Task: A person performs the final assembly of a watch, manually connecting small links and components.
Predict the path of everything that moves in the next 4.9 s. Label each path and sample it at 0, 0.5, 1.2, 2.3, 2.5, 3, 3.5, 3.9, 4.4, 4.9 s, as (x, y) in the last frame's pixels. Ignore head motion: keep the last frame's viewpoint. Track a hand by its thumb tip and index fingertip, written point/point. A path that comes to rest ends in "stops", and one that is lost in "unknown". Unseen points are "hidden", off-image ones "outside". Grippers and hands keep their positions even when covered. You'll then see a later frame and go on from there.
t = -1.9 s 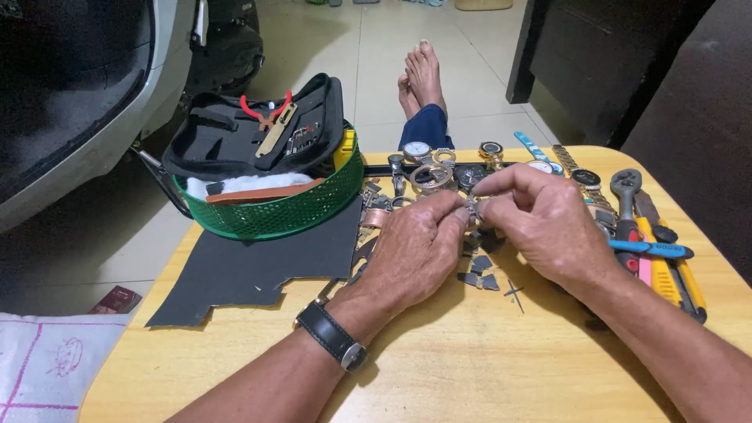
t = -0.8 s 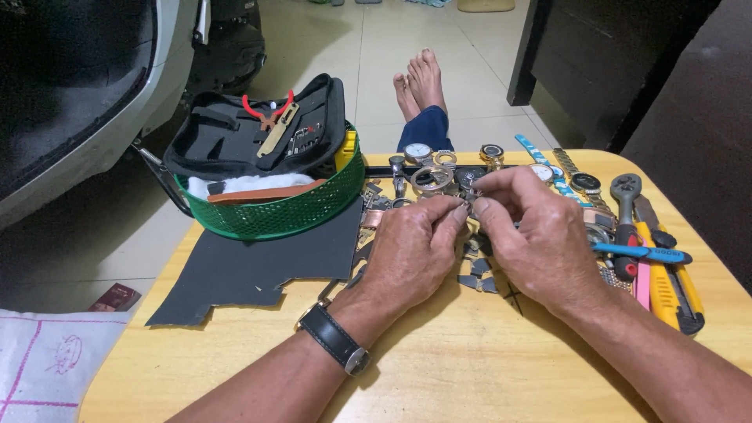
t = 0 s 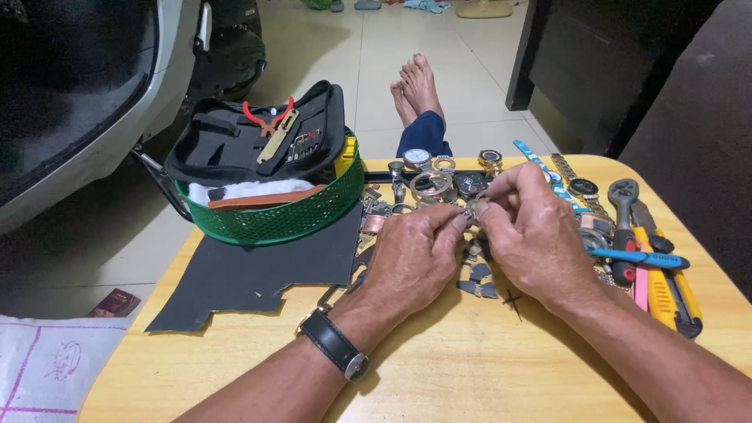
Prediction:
small rose-gold metal watch with link band: (470, 215) (471, 215) (472, 214) (462, 205) (471, 203) (481, 211) (480, 208) (473, 200) (478, 213) (477, 211)
small gray sandpaper scrap: (476, 204) hidden hidden hidden (487, 190) (488, 199) (490, 198) (486, 188) (477, 198) hidden
left hand: (460, 222)/(468, 233) (462, 226)/(465, 240) (459, 218)/(474, 222) (460, 212)/(468, 216) (465, 214)/(477, 219) (472, 230)/(485, 217) (468, 221)/(484, 218) (461, 211)/(474, 209) (471, 227)/(484, 225) (466, 221)/(480, 217)
right hand: (484, 207)/(491, 196) (484, 206)/(490, 198) (490, 203)/(499, 175) (475, 215)/(472, 209) (496, 193)/(494, 182) (492, 200)/(488, 191) (497, 198)/(490, 191) (499, 191)/(490, 179) (489, 201)/(481, 189) (491, 203)/(482, 191)

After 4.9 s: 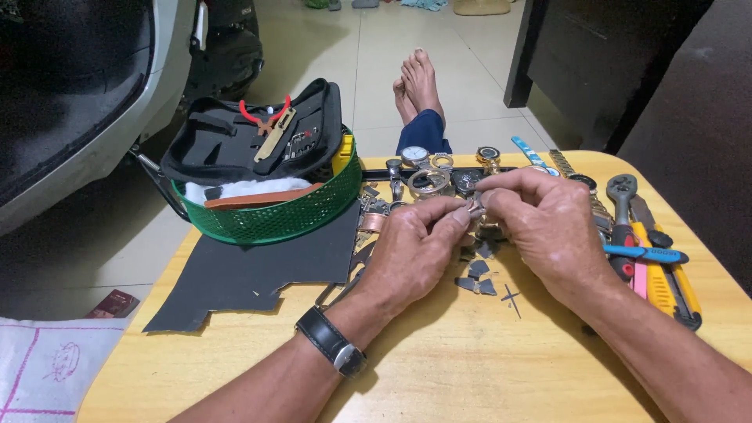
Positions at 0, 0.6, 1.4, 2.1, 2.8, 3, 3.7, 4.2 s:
small rose-gold metal watch with link band: (476, 208) (473, 211) (471, 210) (474, 209) (462, 213) (460, 208) (470, 218) (466, 214)
small gray sandpaper scrap: hidden hidden hidden hidden (478, 194) (470, 195) (467, 197) (464, 198)
left hand: (465, 218)/(479, 213) (463, 217)/(478, 216) (464, 216)/(483, 210) (471, 223)/(487, 211) (447, 206)/(428, 162) (447, 210)/(459, 189) (464, 213)/(466, 207) (460, 213)/(467, 211)
right hand: (490, 200)/(480, 188) (486, 206)/(474, 193) (486, 207)/(481, 179) (490, 204)/(489, 195) (482, 209)/(480, 183) (483, 210)/(479, 187) (477, 215)/(468, 206) (475, 211)/(468, 203)

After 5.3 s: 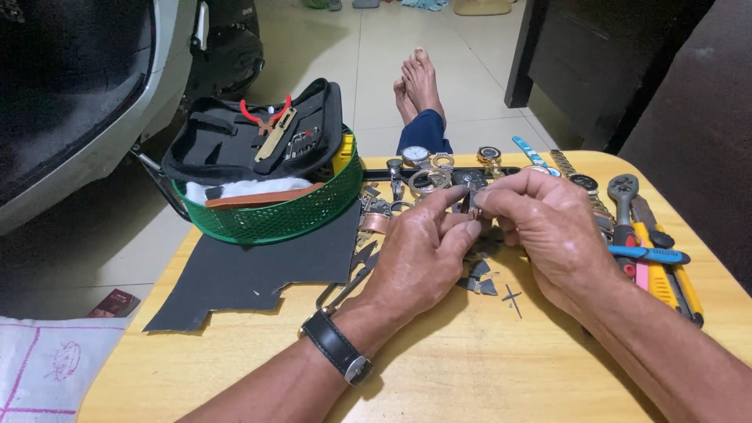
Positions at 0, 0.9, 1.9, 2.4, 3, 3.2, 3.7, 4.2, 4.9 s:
small rose-gold metal watch with link band: (474, 209) (474, 212) (483, 208) (494, 204) (478, 201) (473, 206) (470, 198) stops
left hand: (469, 227)/(465, 188) (474, 230)/(482, 216) (472, 221)/(484, 211) (480, 224)/(495, 207) (470, 213)/(479, 204) (463, 212)/(472, 203) stops
right hand: (485, 202)/(487, 198) (483, 205)/(489, 201) (494, 192)/(495, 189) (509, 178)/(506, 181) (494, 187)/(493, 175) (474, 201)/(470, 202) (485, 197)/(476, 189) (492, 195)/(482, 185) (489, 195)/(483, 184)

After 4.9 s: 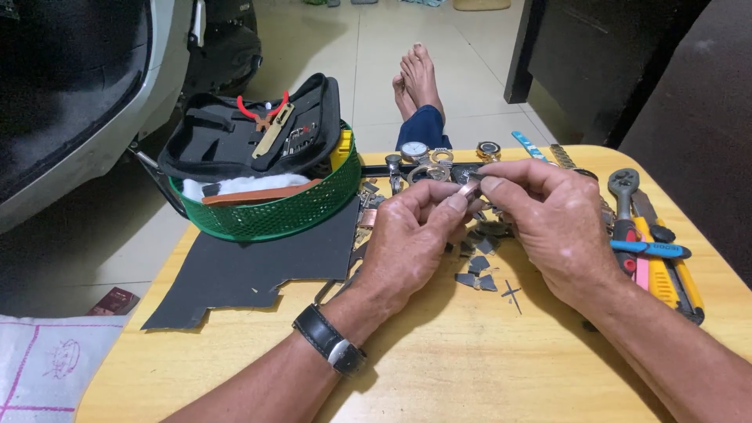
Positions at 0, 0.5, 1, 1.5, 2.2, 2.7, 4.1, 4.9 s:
left hand: (465, 204)/(470, 195) (468, 204)/(476, 201) (464, 203)/(473, 197) (463, 200)/(471, 197) (463, 203)/(472, 198) (465, 203)/(471, 197) (470, 209)/(474, 215) (464, 201)/(471, 189)
right hand: (488, 190)/(482, 179) (488, 187)/(481, 171) (483, 188)/(477, 173) (483, 190)/(477, 173) (487, 191)/(481, 174) (484, 190)/(478, 175) (495, 184)/(493, 172) (507, 176)/(499, 160)

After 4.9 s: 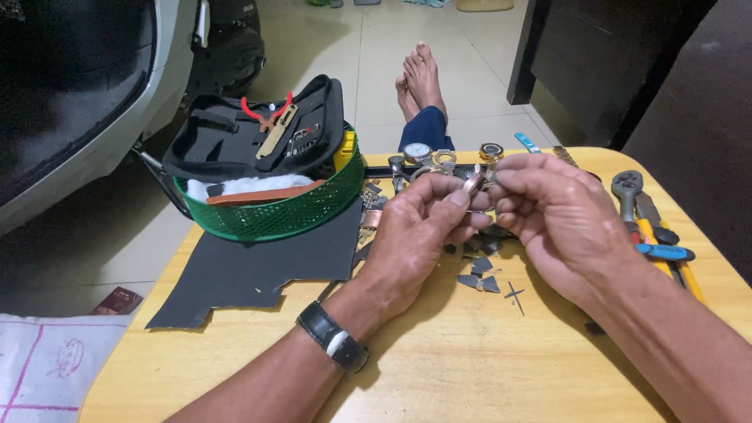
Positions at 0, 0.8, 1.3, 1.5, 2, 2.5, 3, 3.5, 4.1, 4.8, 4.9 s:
small rose-gold metal watch with link band: (476, 186) (481, 201) (482, 199) (485, 194) (474, 187) (484, 191) (478, 192) (477, 194) (472, 185) (473, 199) (472, 196)
small gray sandpaper scrap: (490, 176) hidden hidden hidden (482, 178) (482, 178) (483, 177) (483, 176) (493, 179) (475, 188) hidden
left hand: (466, 201)/(473, 189) (480, 214)/(483, 220) (478, 216)/(480, 221) (475, 209)/(478, 216) (465, 192)/(469, 212) (468, 201)/(468, 211) (463, 192)/(462, 209) (469, 205)/(482, 204) (456, 197)/(469, 189) (471, 212)/(482, 197) (469, 210)/(483, 197)
right hand: (509, 177)/(502, 160) (491, 189)/(484, 172) (495, 184)/(494, 170) (513, 168)/(510, 158) (499, 175)/(489, 162) (517, 174)/(517, 160) (506, 173)/(500, 157) (500, 179)/(501, 157) (506, 180)/(501, 169) (485, 199)/(484, 184) (487, 197)/(485, 184)

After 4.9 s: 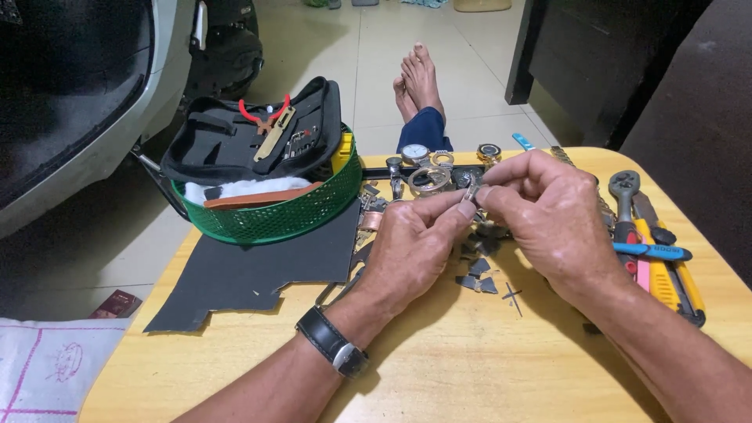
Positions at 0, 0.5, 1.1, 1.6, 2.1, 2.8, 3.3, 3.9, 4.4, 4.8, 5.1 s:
left hand: (469, 210)/(482, 197) (467, 219)/(478, 205) (455, 198)/(468, 183) (460, 204)/(473, 193) (472, 206)/(484, 198) (471, 218)/(484, 201) (473, 217)/(489, 207) (473, 218)/(489, 212) stops
right hand: (487, 197)/(484, 184) (483, 199)/(484, 187) (503, 177)/(495, 149) (497, 182)/(494, 158) (486, 189)/(486, 177) (487, 194)/(485, 189) (492, 193)/(488, 187) (491, 194)/(488, 191) stops

